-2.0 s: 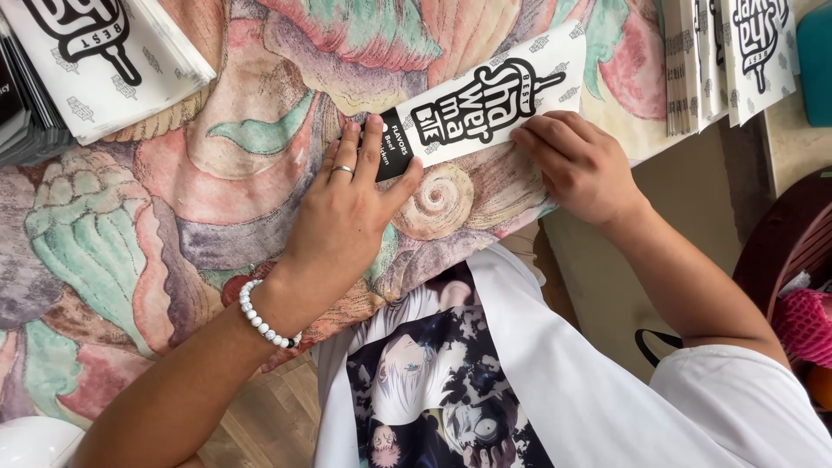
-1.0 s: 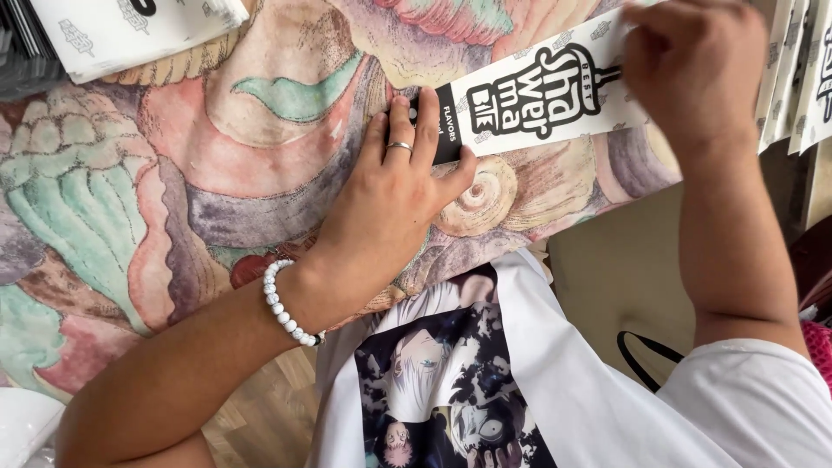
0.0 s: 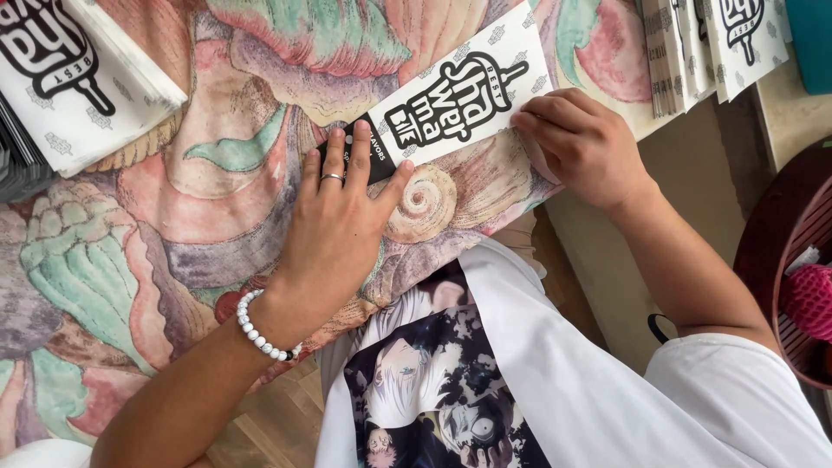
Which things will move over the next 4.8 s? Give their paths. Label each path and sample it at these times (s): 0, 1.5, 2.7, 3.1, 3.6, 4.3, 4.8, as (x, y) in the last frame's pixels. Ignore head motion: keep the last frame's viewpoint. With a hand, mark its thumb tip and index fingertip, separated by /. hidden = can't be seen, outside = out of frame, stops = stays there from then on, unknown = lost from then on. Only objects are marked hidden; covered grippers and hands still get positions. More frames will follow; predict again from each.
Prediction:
folded shawarma paper wrapper: (445, 104) (441, 105) (445, 104) (435, 110) (440, 110) (447, 117) (425, 107)
left hand: (353, 201)/(412, 162) (372, 168)/(449, 137) (397, 164)/(420, 109) (397, 168)/(417, 110) (396, 166)/(420, 111) (380, 146)/(376, 123) (309, 120)/(323, 128)
right hand: (521, 122)/(515, 120) (577, 44)/(544, 24) (518, 118)/(509, 120) (451, 100)/(421, 77) (492, 105)/(483, 107) (473, 158)/(457, 140) (568, 33)/(567, 39)

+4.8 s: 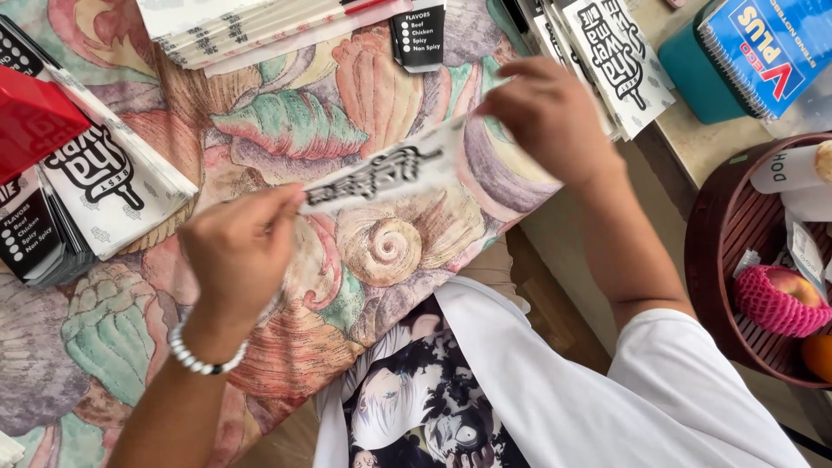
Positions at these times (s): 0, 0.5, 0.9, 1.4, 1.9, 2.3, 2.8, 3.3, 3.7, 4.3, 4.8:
folded shawarma paper wrapper: (380, 173) (398, 179) (418, 172) (651, 1) (597, 39) stops
shawarma paper wrapper sheet: (254, 8) (254, 8) (254, 8) (254, 8) outside outside outside outside outside outside outside
left hand: (293, 192)/(304, 197) (319, 210)/(332, 205) (384, 176)/(392, 169) (233, 8)/outside (224, 15)/outside outside (186, 18)/(181, 4) outside outside outside outside
right hand: (480, 109)/(480, 113) (465, 157)/(478, 157) (420, 180)/(431, 151) outside/(670, 4) outside outside outside outside outside outside outside

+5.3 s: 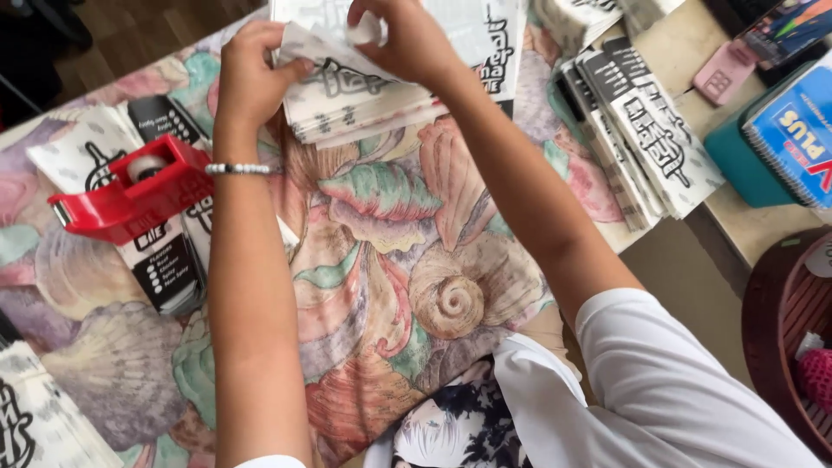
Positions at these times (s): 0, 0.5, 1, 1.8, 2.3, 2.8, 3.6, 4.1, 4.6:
shawarma paper wrapper sheet: (370, 55) (364, 1) (375, 72) (394, 185) (381, 167) (386, 155) (395, 176) (381, 181) (435, 267)
small white round container: (367, 29) (379, 47) (353, 19) hidden hidden (354, 34) (354, 34) (354, 34) hidden
left hand: (312, 60)/(306, 39) outside unknown
right hand: (358, 39)/(360, 21) (371, 80)/(388, 81) (379, 48)/(376, 29) (464, 150)/(467, 133) (451, 160)/(461, 135) (464, 154)/(479, 107) (470, 166)/(481, 121) (420, 139)/(423, 113) (452, 184)/(453, 181)

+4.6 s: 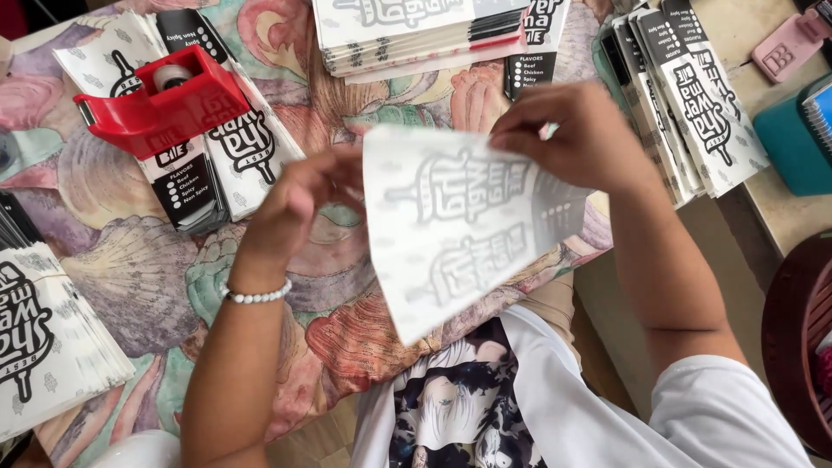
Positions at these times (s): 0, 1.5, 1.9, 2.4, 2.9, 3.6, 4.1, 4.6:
shawarma paper wrapper sheet: (465, 221) (462, 234) (458, 236) (457, 237) (471, 243) (477, 233) stops
left hand: (314, 197)/(382, 163) (391, 171)/(396, 169) (397, 182)/(397, 177) (370, 172)/(368, 177) (410, 193)/(429, 168) (410, 199)/(425, 173) (409, 206)/(442, 172) (425, 205)/(455, 172)
right hand: (491, 139)/(493, 135) (468, 171)/(432, 166) (474, 174)/(435, 167) (469, 179)/(422, 168) (477, 175)/(432, 170) (553, 163)/(520, 160) (547, 177)/(499, 166) (548, 175)/(483, 167)

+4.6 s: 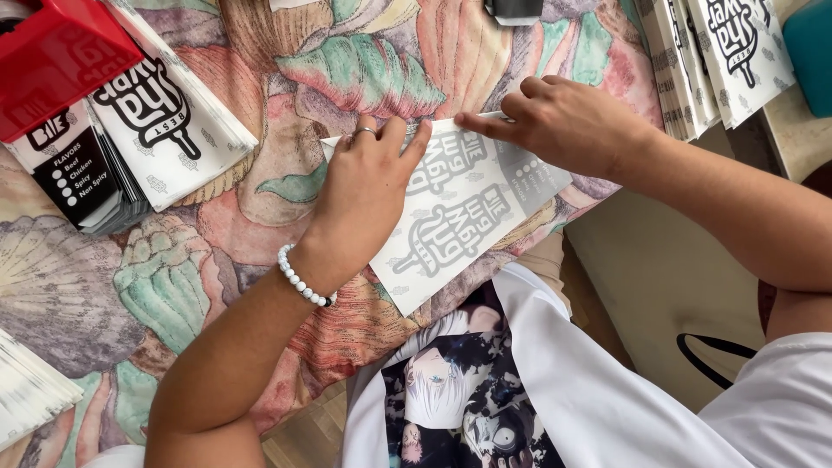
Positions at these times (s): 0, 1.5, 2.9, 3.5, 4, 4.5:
shawarma paper wrapper sheet: (452, 198) (442, 200) stops
left hand: (391, 167)/(425, 122) (392, 148)/(400, 130) (355, 169)/(373, 136) (350, 169)/(372, 135) (344, 177)/(370, 138) (418, 167)/(407, 112)
right hand: (538, 116)/(459, 112) (456, 146)/(448, 139) (495, 129)/(489, 132) (437, 137)/(433, 142) (511, 121)/(503, 121) (506, 124)/(501, 120)

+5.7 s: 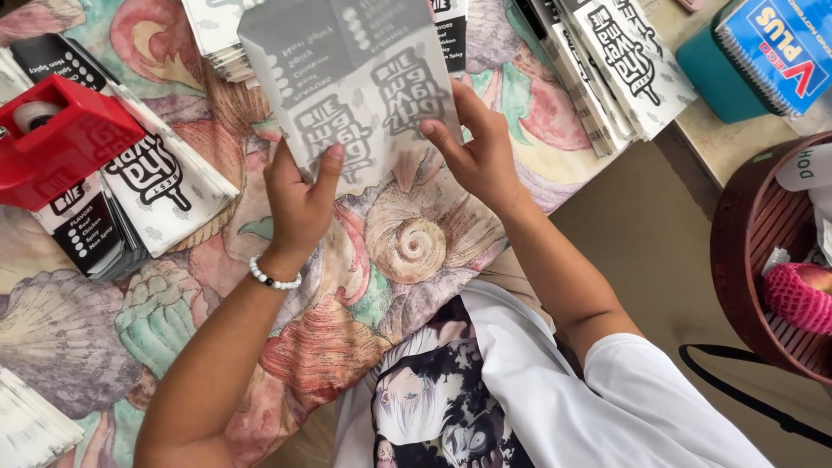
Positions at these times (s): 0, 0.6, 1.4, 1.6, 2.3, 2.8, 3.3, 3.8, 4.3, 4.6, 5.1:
shawarma paper wrapper sheet: (358, 85) (397, 156) (412, 154) (411, 160) (416, 173) stops
left hand: (337, 150)/(326, 125) (303, 179)/(269, 89) (317, 184)/(319, 177) (330, 218)/(337, 210) (336, 227)/(341, 225) (339, 230)/(343, 230) (341, 232)/(347, 230) (342, 235)/(350, 226) (332, 226)/(348, 211) (332, 218)/(346, 201) (333, 219)/(344, 204)
right hand: (423, 125)/(428, 95) (418, 102)/(426, 81) (381, 227)/(387, 231) (381, 236)/(380, 234) (369, 218)/(372, 220) (376, 214)/(374, 215) (376, 215)/(378, 216) (388, 214)/(386, 215) (424, 205)/(421, 206) (442, 202)/(439, 199) (466, 198)/(459, 193)

